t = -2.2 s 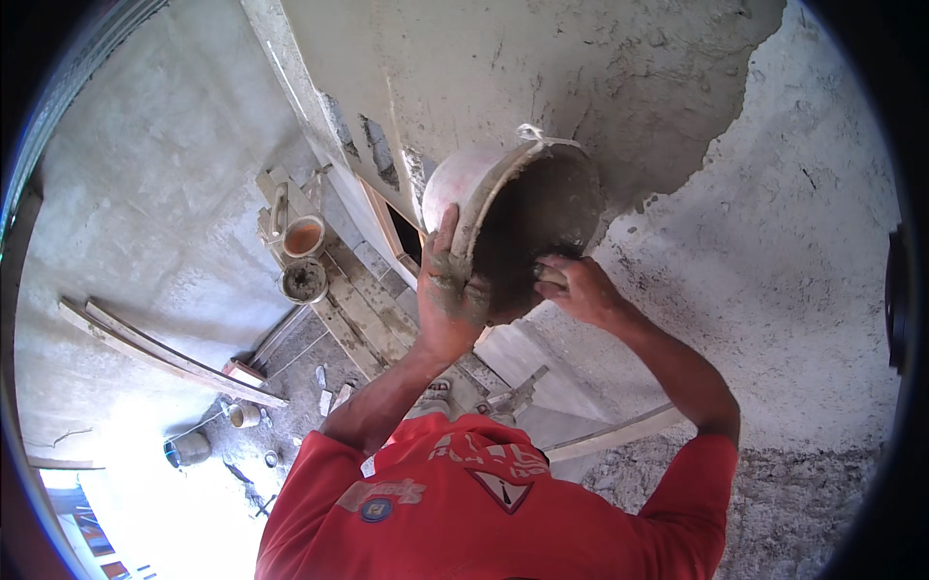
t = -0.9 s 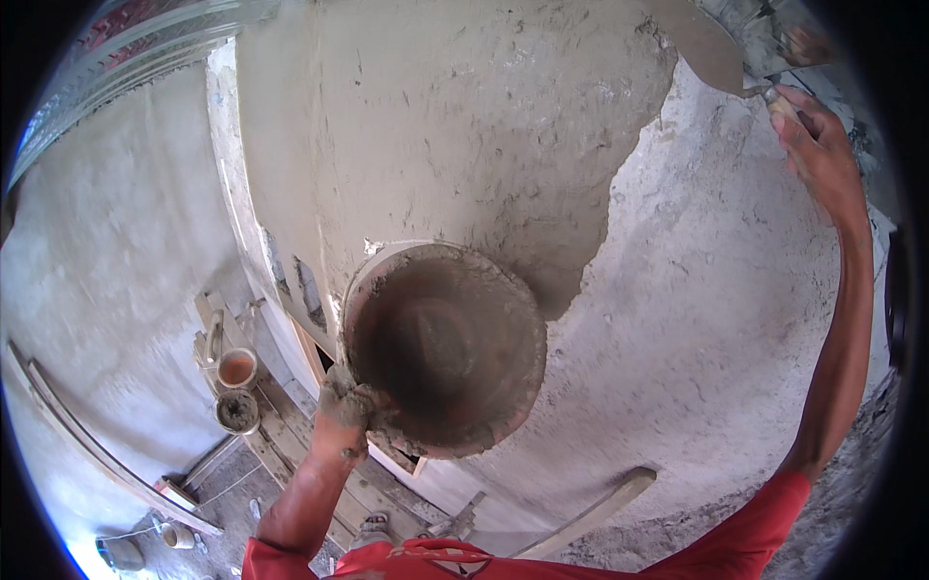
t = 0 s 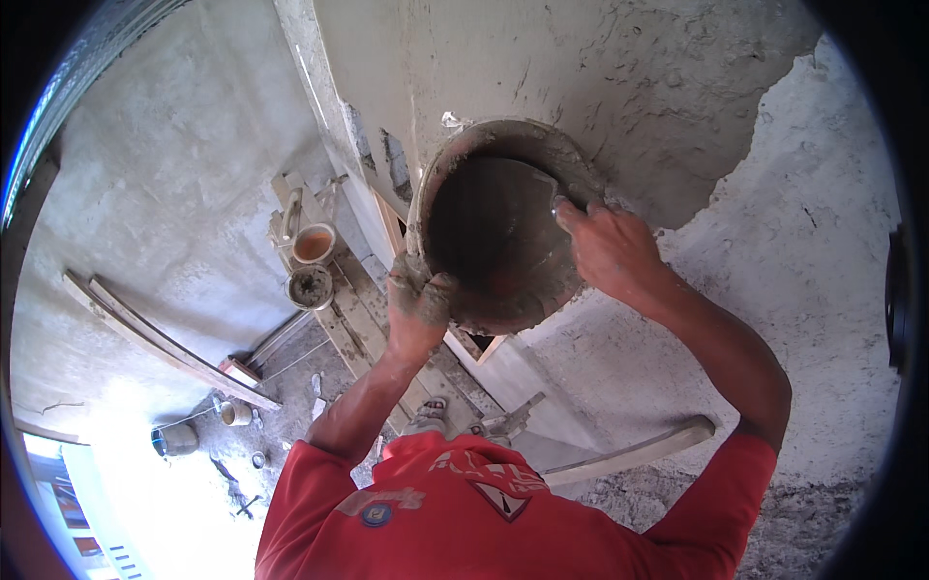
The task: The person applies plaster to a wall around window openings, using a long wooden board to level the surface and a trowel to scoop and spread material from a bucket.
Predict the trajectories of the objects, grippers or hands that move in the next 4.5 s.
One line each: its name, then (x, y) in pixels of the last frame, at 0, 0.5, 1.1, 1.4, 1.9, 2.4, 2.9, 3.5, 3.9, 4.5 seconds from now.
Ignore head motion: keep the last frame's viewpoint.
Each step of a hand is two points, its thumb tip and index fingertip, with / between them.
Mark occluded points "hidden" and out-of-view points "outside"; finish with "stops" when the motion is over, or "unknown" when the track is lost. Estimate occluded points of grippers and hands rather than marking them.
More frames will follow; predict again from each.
pale pink plaster bucket: (504, 226) (502, 222) (499, 216) (481, 192) (477, 220) (465, 197) (471, 221) (484, 284) (442, 274) (370, 194)
wooden-handled trowel: (552, 200) (532, 238) (549, 210) (549, 181) (493, 272) (528, 162) outside (614, 225) (506, 263) (427, 210)
left hand: (446, 278)/(440, 232) (441, 263)/(437, 216) (450, 263)/(435, 202) (450, 251)/(431, 196) (437, 259)/(429, 204) (416, 232)/(409, 197) (417, 260)/(412, 234) (444, 324)/(442, 303) (404, 325)/(390, 298) (329, 229)/(322, 198)
right hand: (586, 249)/(569, 215) (565, 273)/(542, 245) (567, 253)/(551, 218) (564, 225)/(549, 194) (505, 292)/(499, 263) (598, 211)/(592, 156) unknown

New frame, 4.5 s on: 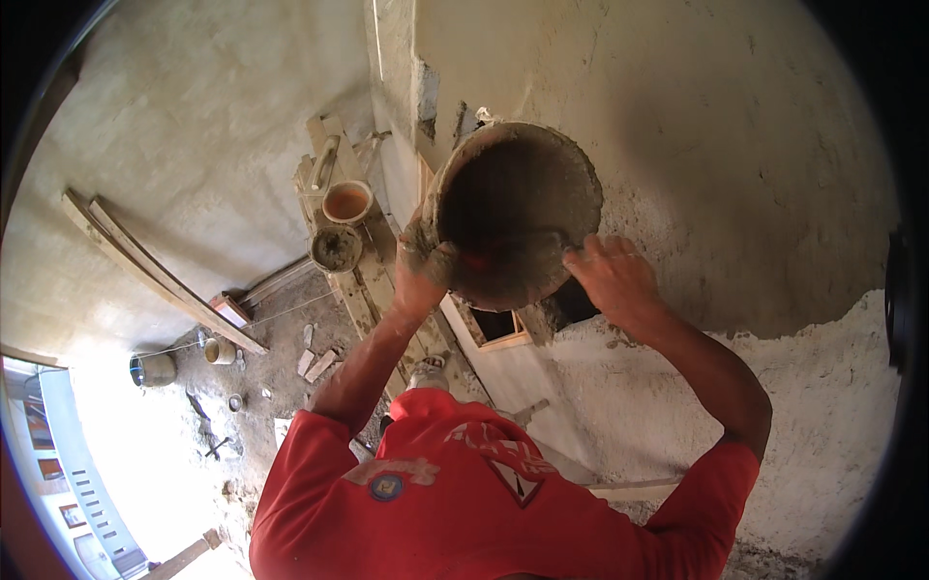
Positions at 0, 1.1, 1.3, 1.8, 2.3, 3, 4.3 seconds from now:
pale pink plaster bucket: (514, 216) (530, 157) (533, 159) (535, 157) (526, 149) (480, 158) (434, 279)
wooden-handled trowel: (559, 246) (625, 191) (580, 210) (581, 201) (532, 204) (642, 41) (465, 304)
left hand: (452, 244)/(445, 199) (481, 218)/(469, 157) (491, 220)/(481, 159) (485, 207)/(482, 149) (470, 189)/(458, 151) (437, 188)/(424, 156) (434, 330)/(429, 313)
right hand: (590, 267)/(577, 247) (631, 245)/(627, 201) (596, 236)/(593, 211) (592, 214)/(592, 196) (557, 215)/(554, 197) (701, 23)/(681, 5) (518, 326)/(513, 313)

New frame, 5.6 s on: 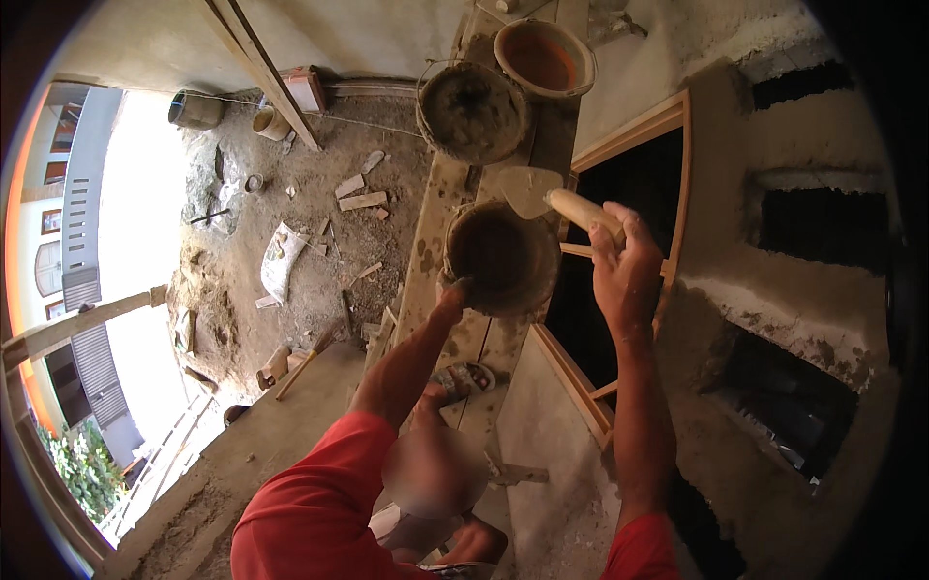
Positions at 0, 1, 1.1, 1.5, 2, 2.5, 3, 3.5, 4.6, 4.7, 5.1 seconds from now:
wooden-handled trowel: (559, 202) (497, 112) stops
left hand: (474, 282)/(475, 277) (230, 145)/(264, 120) (259, 147)/(257, 139) (337, 305)/(337, 274) (385, 413)/(386, 383) (478, 518)/(481, 465) outside/(518, 559) (610, 573)/(607, 568) (731, 439)/(719, 426) (740, 446)/(730, 430) (787, 482)/(778, 469)
right hand: (593, 225)/(603, 207) (543, 544)/(550, 532) (548, 547)/(555, 536) (523, 577)/(526, 568) outside outside outside outside outside outside outside

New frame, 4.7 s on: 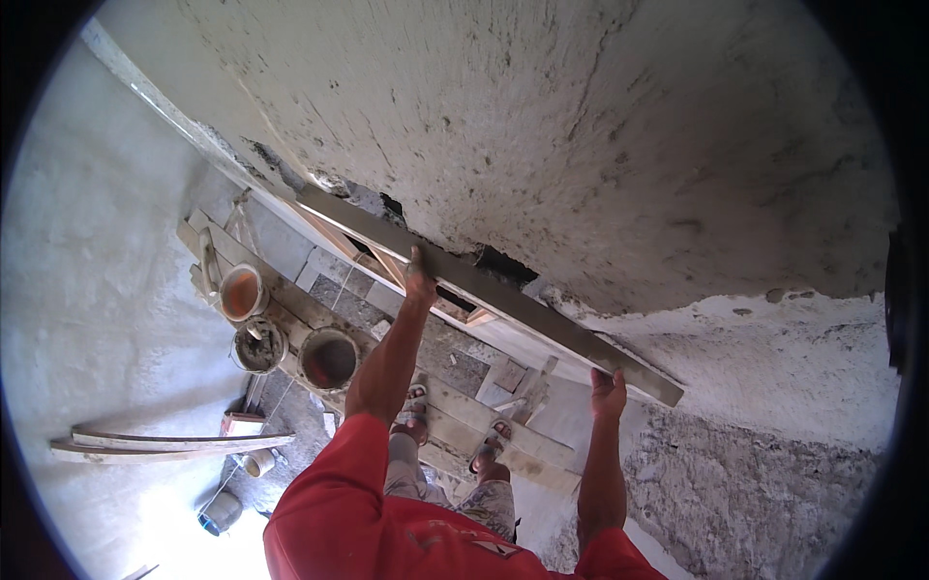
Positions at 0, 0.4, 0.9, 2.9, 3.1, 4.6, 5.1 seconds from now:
long wooden screed board: (493, 297) (508, 278) (515, 272) (619, 288) (592, 308) (555, 347) (542, 287)
left hand: (416, 247)/(428, 242) (407, 219)/(427, 212) (405, 203)/(426, 194) (483, 339)/(515, 319) (410, 369)/(444, 341) (386, 348)/(405, 341) (452, 272)/(451, 273)
right hand: (621, 372)/(617, 363) (654, 375)/(649, 364) (678, 377)/(672, 367) (830, 474)/(830, 439) (837, 469)/(840, 419) (711, 461)/(724, 426) (686, 407)/(702, 414)

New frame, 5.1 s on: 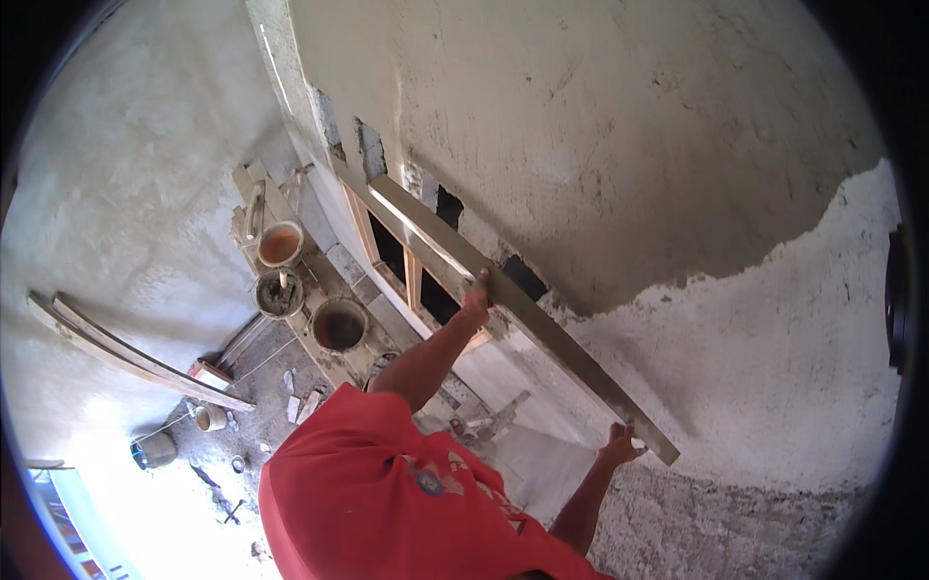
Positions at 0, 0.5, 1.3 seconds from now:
long wooden screed board: (530, 316) (530, 282) (516, 156)
left hand: (473, 266)/(470, 270) (492, 243)/(488, 250) (430, 73)/(436, 82)
right hand: (631, 416)/(644, 433) (630, 413)/(656, 402) (647, 338)/(667, 324)

